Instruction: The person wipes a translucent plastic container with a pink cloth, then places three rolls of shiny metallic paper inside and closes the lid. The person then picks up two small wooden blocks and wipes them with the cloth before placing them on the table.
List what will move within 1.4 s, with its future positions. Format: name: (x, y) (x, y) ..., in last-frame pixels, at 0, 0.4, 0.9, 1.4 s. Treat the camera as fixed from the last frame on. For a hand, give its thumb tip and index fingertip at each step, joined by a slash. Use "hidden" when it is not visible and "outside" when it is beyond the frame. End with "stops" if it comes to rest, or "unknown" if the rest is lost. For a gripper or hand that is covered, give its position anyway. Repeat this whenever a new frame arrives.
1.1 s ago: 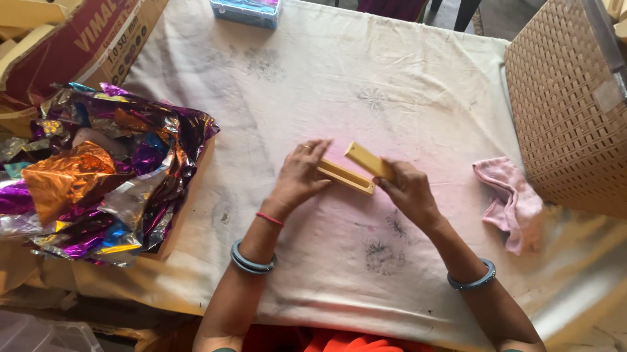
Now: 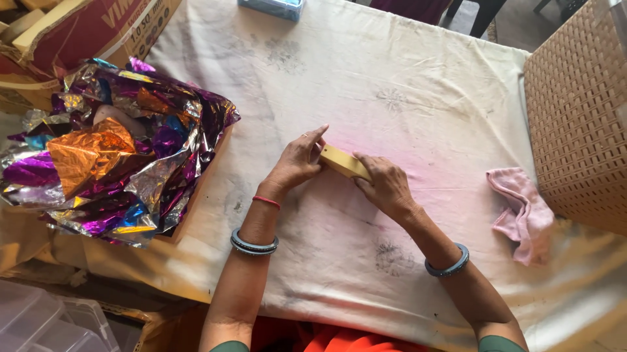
yellow wooden block lid: (346, 160) (412, 136) (417, 146) (417, 144)
slotted yellow wooden block: (342, 169) (406, 143) (411, 153) (411, 151)
right hand: (357, 177)/(359, 151) (408, 152)/(422, 127) (440, 144)/(443, 135) (414, 169)/(438, 139)

